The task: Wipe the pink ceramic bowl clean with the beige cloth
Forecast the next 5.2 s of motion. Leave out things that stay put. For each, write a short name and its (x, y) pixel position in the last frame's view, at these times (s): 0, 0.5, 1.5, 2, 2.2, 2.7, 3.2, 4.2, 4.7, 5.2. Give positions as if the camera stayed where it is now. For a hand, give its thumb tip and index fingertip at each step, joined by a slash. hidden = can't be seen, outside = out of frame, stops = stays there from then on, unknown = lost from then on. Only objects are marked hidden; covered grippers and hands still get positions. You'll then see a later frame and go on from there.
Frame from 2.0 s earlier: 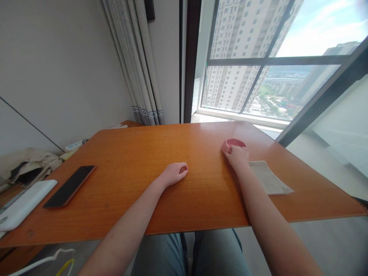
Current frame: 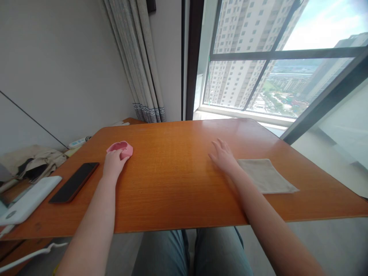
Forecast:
pink ceramic bowl: (120, 150) (120, 151) (120, 151) (120, 151) (120, 151) (120, 148) (152, 137) (184, 149) (184, 153) (184, 153)
beige cloth: (265, 176) (215, 170) (106, 180) (106, 180) (106, 180) (106, 180) (106, 180) (106, 180) (114, 179) (130, 174)
left hand: (128, 157)/(125, 150) (182, 172)/(185, 163) (177, 162)/(178, 160) (187, 160)/(188, 162) (184, 158)/(186, 158) (131, 149)/(127, 152) (159, 145)/(156, 148) (189, 161)/(189, 158) (116, 161)/(116, 160) (129, 167)/(120, 155)
right hand: (211, 153)/(213, 143) (209, 168)/(208, 170) (193, 160)/(190, 157) (191, 161)/(187, 157) (191, 162)/(187, 157) (191, 163)/(187, 156) (191, 160)/(189, 151) (192, 152)/(189, 151) (195, 149)/(191, 145) (199, 146)/(196, 140)

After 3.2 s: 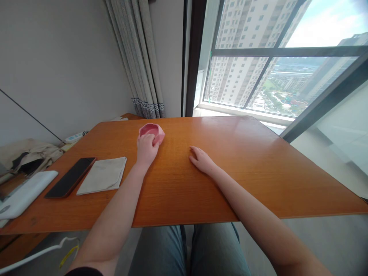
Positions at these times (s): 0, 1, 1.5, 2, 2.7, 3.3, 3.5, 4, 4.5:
pink ceramic bowl: (151, 133) (183, 145) (183, 149) (183, 149) (182, 145) (182, 142) (181, 145) (179, 136) (181, 137)
beige cloth: (104, 175) (104, 175) (111, 174) (128, 169) (196, 142) (187, 151) stops
left hand: (158, 141)/(155, 144) (188, 158)/(188, 154) (114, 157)/(114, 156) (127, 162)/(118, 151) (192, 136)/(187, 124) (175, 143)/(178, 144) (178, 146)/(177, 143) (171, 141)/(170, 135) (177, 143)/(170, 132)
right hand: (190, 157)/(188, 147) (192, 148)/(188, 147) (194, 146)/(190, 142) (199, 142)/(196, 137) (201, 138)/(189, 142) (186, 158)/(181, 152) (187, 156)/(183, 155) (183, 152)/(179, 151) (184, 152)/(184, 153)

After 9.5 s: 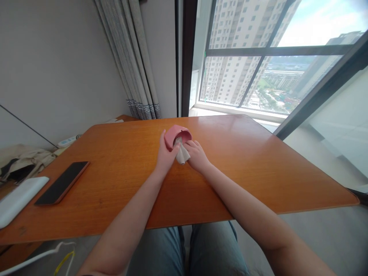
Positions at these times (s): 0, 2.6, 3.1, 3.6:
pink ceramic bowl: (178, 136) (176, 148) (182, 148) (173, 143)
beige cloth: (182, 152) (188, 140) (193, 138) (187, 140)
left hand: (178, 144)/(165, 130) (169, 135)/(174, 132) (176, 140)/(180, 136) (173, 139)/(169, 133)
right hand: (181, 151)/(181, 154) (184, 147)/(183, 132) (190, 140)/(190, 129) (182, 145)/(188, 129)

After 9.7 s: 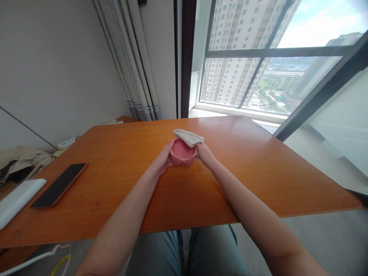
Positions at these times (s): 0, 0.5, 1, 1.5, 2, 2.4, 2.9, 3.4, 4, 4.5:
pink ceramic bowl: (183, 152) (183, 146) (173, 143) (180, 151) (182, 153) (177, 143) (176, 147) (179, 148) (180, 145) (222, 136)
beige cloth: hidden hidden (190, 143) (193, 143) (195, 144) (191, 149) (191, 147) (193, 143) (185, 168) (186, 162)
left hand: (173, 140)/(180, 142) (176, 142)/(177, 142) (164, 138)/(168, 136) (171, 141)/(176, 141) (173, 142)/(175, 142) (171, 141)/(166, 137) (167, 140)/(170, 137) (169, 141)/(171, 139) (171, 140)/(173, 137) (180, 155)/(181, 152)

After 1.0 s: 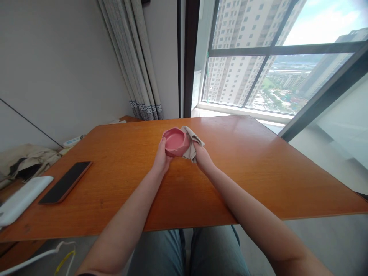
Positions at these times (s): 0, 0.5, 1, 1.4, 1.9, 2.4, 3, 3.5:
pink ceramic bowl: (175, 143) (183, 151) (184, 152) (179, 143) (179, 146) (181, 148) (182, 145) (225, 136)
beige cloth: (193, 143) (195, 142) (198, 143) (194, 148) (194, 147) (196, 142) (188, 167) (188, 162)
left hand: (166, 137)/(171, 135) (173, 140)/(178, 140) (176, 142)/(178, 141) (173, 141)/(168, 136) (170, 139)/(172, 136) (171, 141)/(173, 138) (173, 139)/(176, 136) (182, 154)/(183, 151)
right hand: (193, 139)/(188, 138) (192, 139)/(188, 138) (191, 140)/(187, 140) (190, 140)/(187, 139) (191, 141)/(186, 136) (193, 141)/(188, 138) (194, 139)/(192, 135) (239, 132)/(235, 130)

